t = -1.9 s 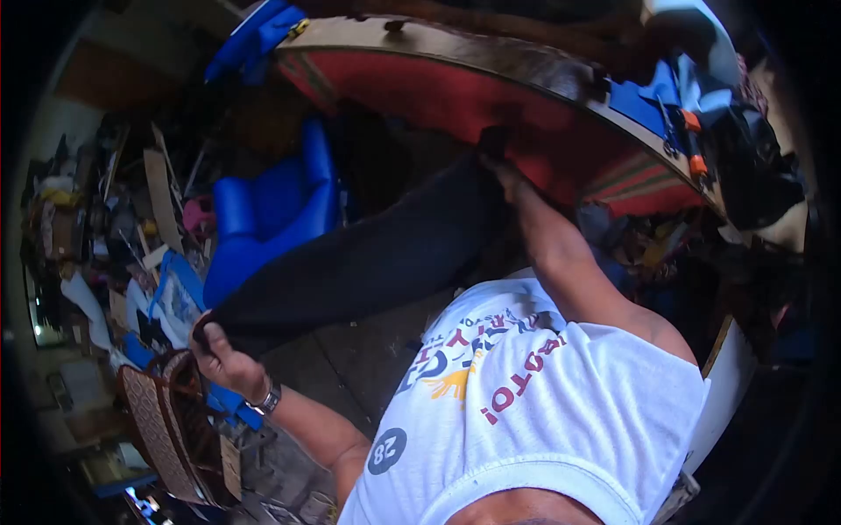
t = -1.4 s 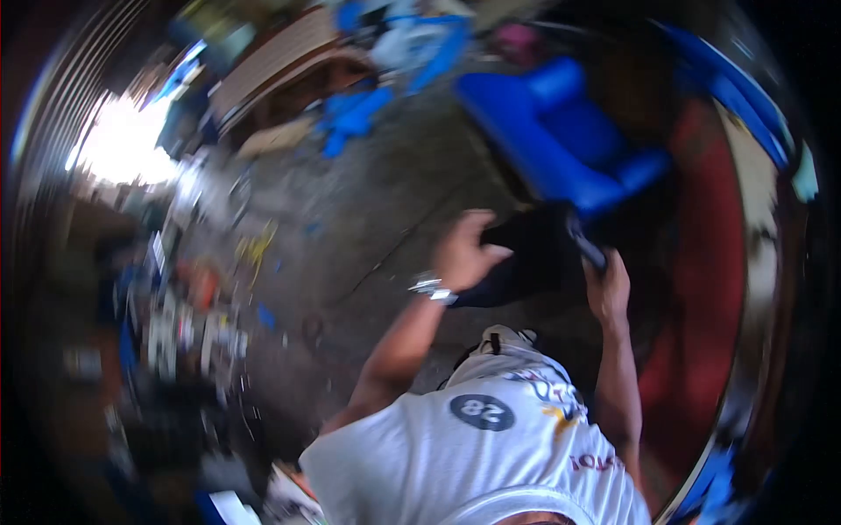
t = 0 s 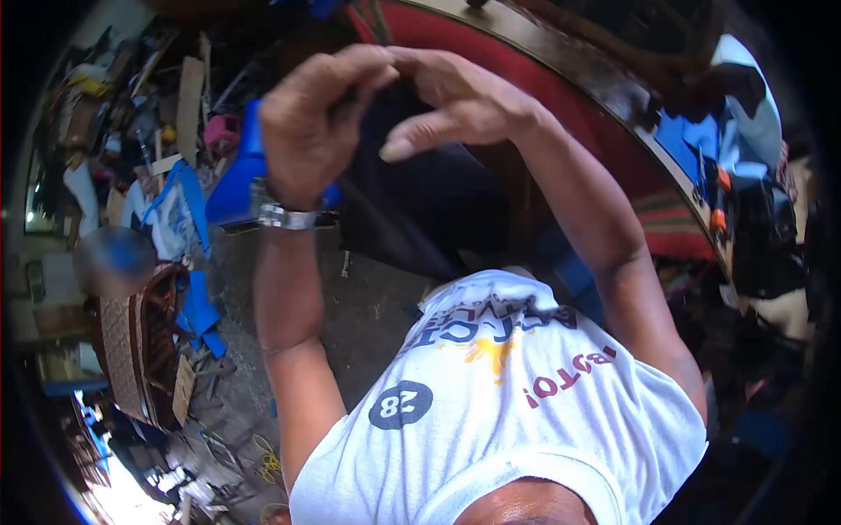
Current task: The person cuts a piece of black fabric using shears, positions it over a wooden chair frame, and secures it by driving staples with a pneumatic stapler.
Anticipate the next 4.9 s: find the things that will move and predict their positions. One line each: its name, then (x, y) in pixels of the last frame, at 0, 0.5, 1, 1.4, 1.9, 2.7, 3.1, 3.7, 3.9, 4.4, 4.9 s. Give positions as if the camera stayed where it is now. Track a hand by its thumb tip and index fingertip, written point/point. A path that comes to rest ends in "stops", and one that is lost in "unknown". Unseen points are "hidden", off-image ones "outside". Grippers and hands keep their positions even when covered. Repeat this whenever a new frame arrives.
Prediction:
black fabric sheet: (420, 203) (406, 136) (504, 109) (587, 31) (596, 8) outside outside outside outside outside outside
left hand: (371, 74)/(369, 61) (104, 131)/(101, 133) (161, 11)/outside outside outside outside outside unknown
right hand: (398, 160)/(368, 92) (624, 126)/(629, 105) outside unknown

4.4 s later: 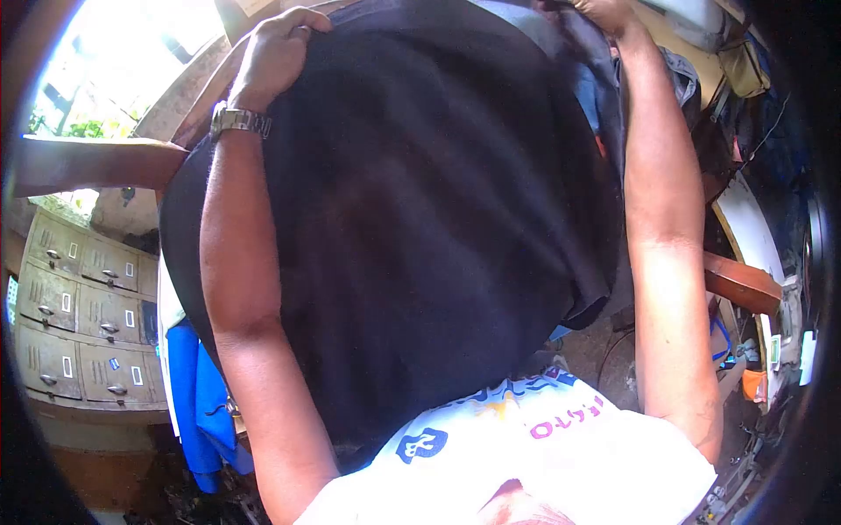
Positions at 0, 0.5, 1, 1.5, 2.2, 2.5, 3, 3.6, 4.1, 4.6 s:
black fabric sheet: (407, 217) (404, 225) (396, 225) (390, 226) (447, 212) (431, 208) (415, 207) (388, 223) (361, 251) (389, 228)
orange pneumatic stapler: (623, 168) (623, 168) (623, 168) (623, 168) (623, 168) (623, 168) (623, 168) (601, 156) (701, 327) (771, 428)
left hand: (307, 27)/(324, 22) (331, 24)/(343, 18) (314, 24)/(330, 25) (356, 43)/(354, 29) (367, 17)/(353, 14) (331, 27)/(318, 25) (307, 38)/(294, 36) (289, 40)/(283, 39) (308, 34)/(300, 26) (344, 22)/(329, 20)
right hand: outside (446, 23)/(436, 13) (476, 10)/(470, 5) (454, 43)/(459, 29) (536, 40)/(523, 25) unknown

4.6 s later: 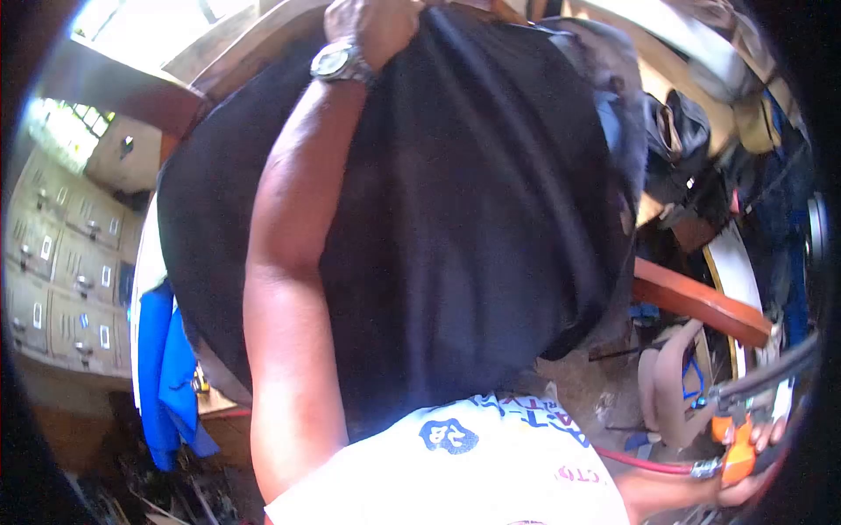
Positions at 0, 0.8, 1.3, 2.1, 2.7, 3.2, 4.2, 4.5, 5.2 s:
black fabric sheet: (414, 217) (411, 214) (409, 216) (403, 227) (387, 229) (397, 228) (399, 241) (407, 239) (484, 360)
orange pneumatic stapler: (762, 440) (518, 52) (505, 56) (500, 46) (495, 40) (493, 45) (649, 20) (623, 78) (693, 176)
left hand: (414, 2)/outside outside outside (343, 44)/(308, 16) (343, 39)/(320, 38) (322, 30)/(308, 18) (324, 25)/(311, 28) (332, 57)/(328, 57) (385, 51)/(382, 42)
right hand: (769, 429)/(764, 395) outside/(502, 27) outside/(475, 8) outside/(478, 22) (488, 2)/(473, 23) (485, 6)/(477, 33) unknown

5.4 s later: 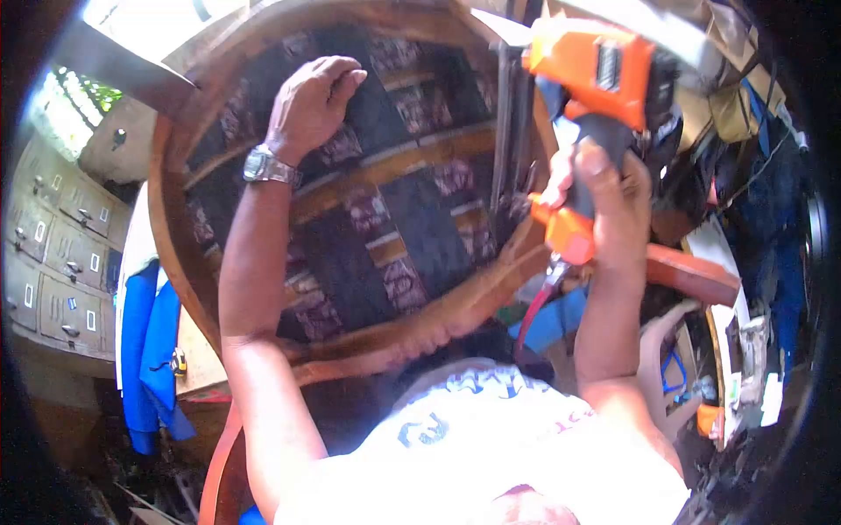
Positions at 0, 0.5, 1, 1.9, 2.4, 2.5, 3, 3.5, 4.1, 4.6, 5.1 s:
black fabric sheet: (453, 357) (453, 357) (453, 357) (453, 357) (453, 357) (459, 359) (479, 360) (489, 360) (470, 377) (370, 368) (472, 358)
orange pneumatic stapler: (589, 125) (579, 334) (582, 415) (500, 463) (497, 462) (495, 464) (516, 460) (591, 419) (551, 369) (578, 397) (732, 359)
left hand: (358, 71)/(353, 62) (452, 81)/(456, 70) (634, 311)/(625, 295) (477, 369)/(474, 367) (473, 354)/(476, 351) (464, 355)/(465, 351) (486, 393)/(482, 386) (560, 379)/(564, 381) (642, 426)/(605, 418) (261, 425)/(228, 466) (67, 356)/(70, 382)
right hand: (585, 149)/(566, 149) (567, 369)/(582, 316) (580, 436)/(587, 425) (490, 473)/(507, 467) (493, 467)/(502, 465) (493, 468)/(501, 467) (510, 466)/(523, 466) (580, 430)/(578, 427) (537, 395)/(550, 370) (575, 427)/(577, 397) (699, 401)/(709, 371)

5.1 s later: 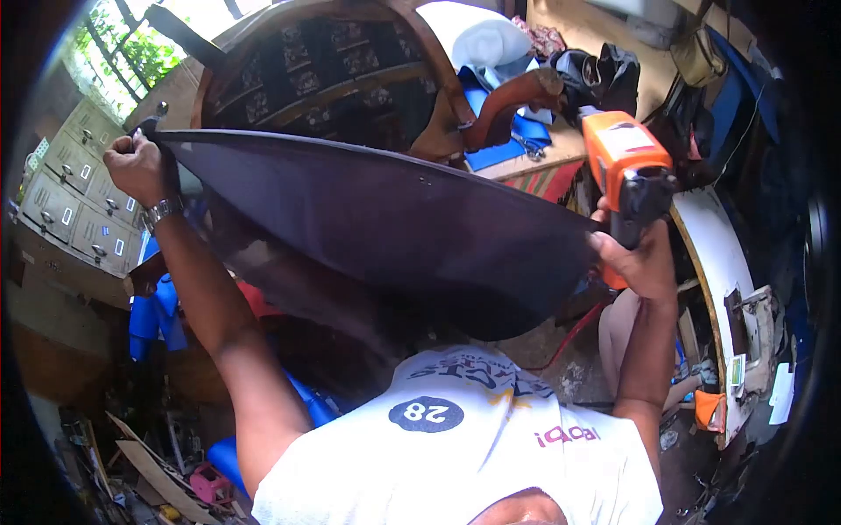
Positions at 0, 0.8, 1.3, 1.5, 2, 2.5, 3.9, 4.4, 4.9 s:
black fabric sheet: (388, 236) (308, 96) (299, 108) (295, 102) (323, 131) (321, 114) (321, 114) (322, 110) (311, 113)
orange pneumatic stapler: (627, 184) outside outside outside outside outside outside (314, 2) (326, 17)
left hand: (137, 132)/(129, 145) (161, 114)/(160, 108) (176, 89)/(174, 85) (174, 91)/(175, 88) (279, 50)/(273, 48) (331, 37)/(321, 21) (318, 8)/(316, 4) (321, 2)/outside (314, 3)/(310, 2)
right hand: (595, 243)/(600, 205) outside outside outside outside outside outside outside outside/(324, 10)

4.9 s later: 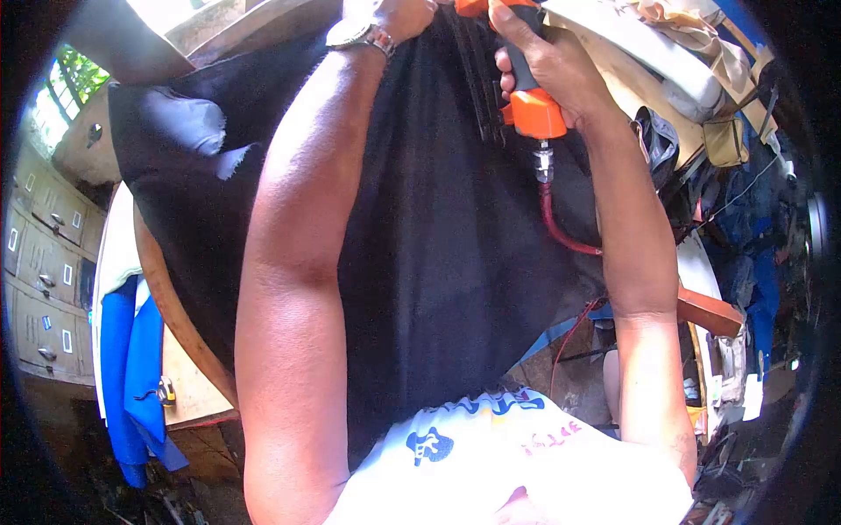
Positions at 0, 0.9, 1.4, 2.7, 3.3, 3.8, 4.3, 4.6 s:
black fabric sheet: (381, 210) (382, 225) (391, 215) (383, 222) (390, 215) (393, 211) (395, 219) (379, 241)
orange pneumatic stapler: (513, 63) (512, 58) (514, 58) (514, 51) (510, 51) (501, 62) (620, 62) (598, 75)
left hand: outside (393, 0)/outside (421, 10)/(412, 4) (398, 18)/(374, 3) outside/(366, 3) (393, 1)/(375, 7) (349, 37)/(333, 15) (237, 88)/(234, 56)
right hand: (491, 1)/(493, 37) (493, 14)/(485, 25) (496, 15)/(482, 16) (492, 14)/(493, 32) (495, 2)/(487, 29) (484, 1)/(475, 34) outside/(611, 5) (616, 3)/(589, 14)

